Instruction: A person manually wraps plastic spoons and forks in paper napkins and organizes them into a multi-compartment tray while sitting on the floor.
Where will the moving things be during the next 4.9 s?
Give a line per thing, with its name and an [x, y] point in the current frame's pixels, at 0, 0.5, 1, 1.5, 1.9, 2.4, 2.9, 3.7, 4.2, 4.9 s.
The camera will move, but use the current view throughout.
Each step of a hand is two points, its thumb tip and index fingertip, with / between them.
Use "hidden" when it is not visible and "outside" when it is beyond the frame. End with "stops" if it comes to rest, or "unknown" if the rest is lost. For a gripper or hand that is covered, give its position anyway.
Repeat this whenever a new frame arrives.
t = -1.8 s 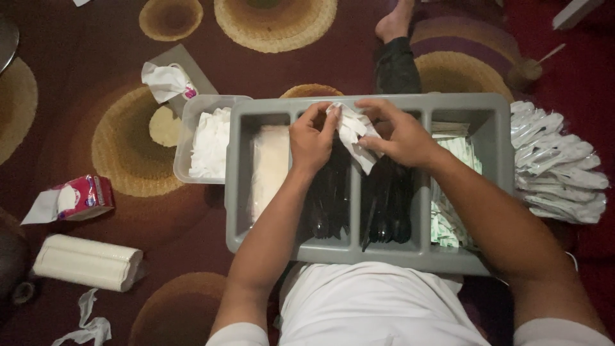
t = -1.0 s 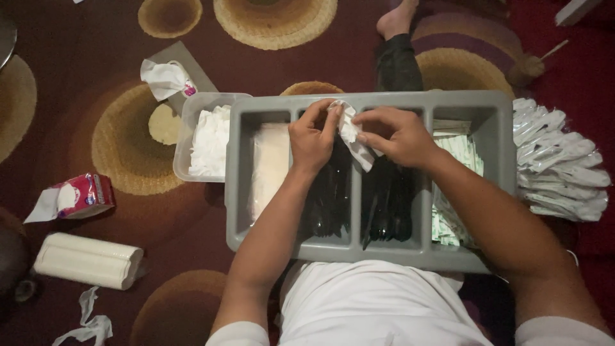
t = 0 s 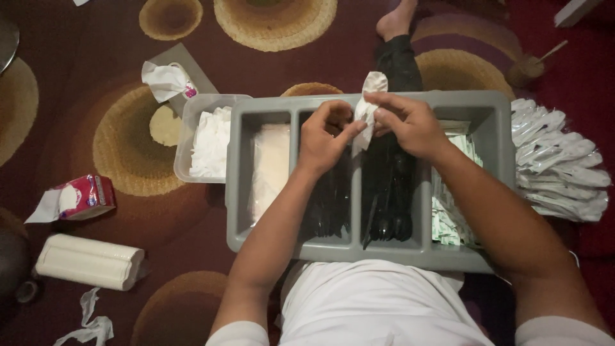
napkin-wrapped plastic cutlery: [367, 111] [371, 105] [373, 102] [378, 102] [378, 99] [381, 91] [381, 94] [385, 91] [389, 88] [387, 84]
left hand: [364, 124]/[350, 108] [358, 125]/[355, 116] [350, 120]/[353, 116] [369, 131]/[362, 115] [372, 135]/[367, 120] [365, 124]/[365, 120] [361, 127]/[359, 122] [366, 136]/[370, 131] [368, 135]/[373, 135] [366, 129]/[372, 135]
right hand: [376, 112]/[366, 98] [378, 111]/[371, 90] [378, 112]/[376, 85] [371, 118]/[378, 89] [370, 116]/[379, 86] [371, 114]/[383, 83] [373, 112]/[382, 82] [377, 113]/[386, 80] [380, 109]/[390, 75] [374, 117]/[388, 72]

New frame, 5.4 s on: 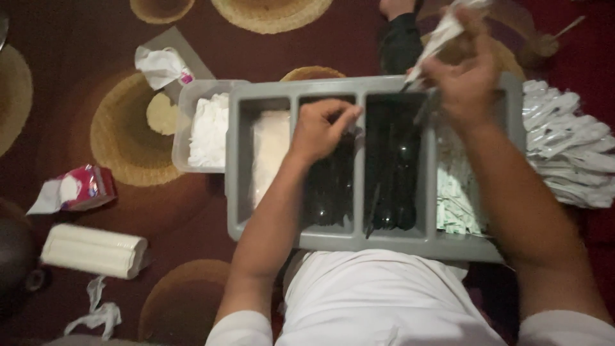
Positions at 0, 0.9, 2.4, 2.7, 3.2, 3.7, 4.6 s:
napkin-wrapped plastic cutlery: [442, 38] hidden [408, 57] [392, 67] [408, 55] [412, 57] [411, 60]
paper-wrapped toothpick: hidden hidden [368, 69] [379, 87] [397, 73] [400, 78] [401, 84]
left hand: [358, 111]/[357, 115] [444, 142]/[442, 138] [360, 92]/[362, 75] [369, 100]/[370, 77] [392, 109]/[382, 78] [382, 100]/[383, 85] [388, 105]/[387, 105]

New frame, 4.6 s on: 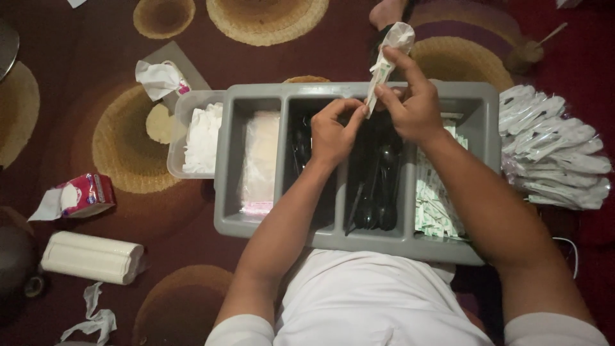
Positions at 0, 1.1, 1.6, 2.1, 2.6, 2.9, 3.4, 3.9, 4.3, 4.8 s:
napkin-wrapped plastic cutlery: [385, 65] [413, 53] [442, 45] [444, 42] [440, 42] [437, 41] [431, 43] [388, 71] stops
paper-wrapped toothpick: [377, 88] [403, 72] [431, 61] [432, 60] [426, 63] [421, 66] [415, 69] [380, 99] stops
left hand: [366, 108]/[366, 108] [343, 98]/[339, 95] [257, 85]/[258, 96] [253, 127]/[260, 118] [254, 130]/[261, 125] [252, 118]/[260, 123] [258, 101]/[259, 101] [243, 97]/[242, 97] [258, 137]/[267, 124] [258, 127]/[269, 128]
right hand: [379, 87]/[386, 52] [412, 68]/[430, 26] [445, 49]/[470, 15] [444, 47]/[462, 21] [438, 54]/[460, 17] [429, 58]/[447, 20] [421, 65]/[436, 26] [381, 97]/[388, 58] stops

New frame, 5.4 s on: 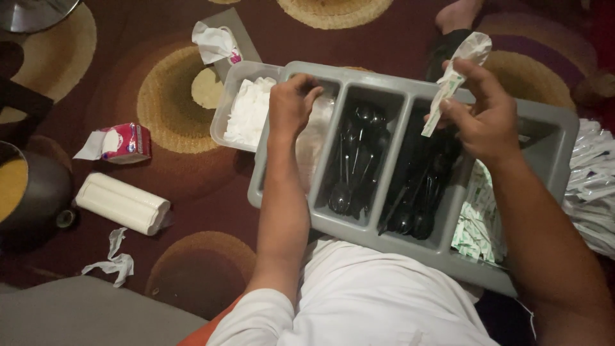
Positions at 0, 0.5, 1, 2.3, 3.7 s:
napkin-wrapped plastic cutlery: [454, 80] [452, 81] [449, 83] [427, 104] [428, 96]
paper-wrapped toothpick: [439, 106] [438, 107] [436, 108] [416, 131] [418, 123]
clear plastic sleeve: hidden hidden hidden [337, 139] [403, 122]
left hand: [321, 89]/[316, 86] [312, 75]/[308, 89] [310, 113]/[308, 94] [354, 80]/[351, 77] [385, 84]/[377, 66]
right hand: [443, 105]/[454, 64] [441, 105]/[452, 67] [441, 105]/[450, 67] [420, 129]/[427, 91] [425, 119]/[430, 82]

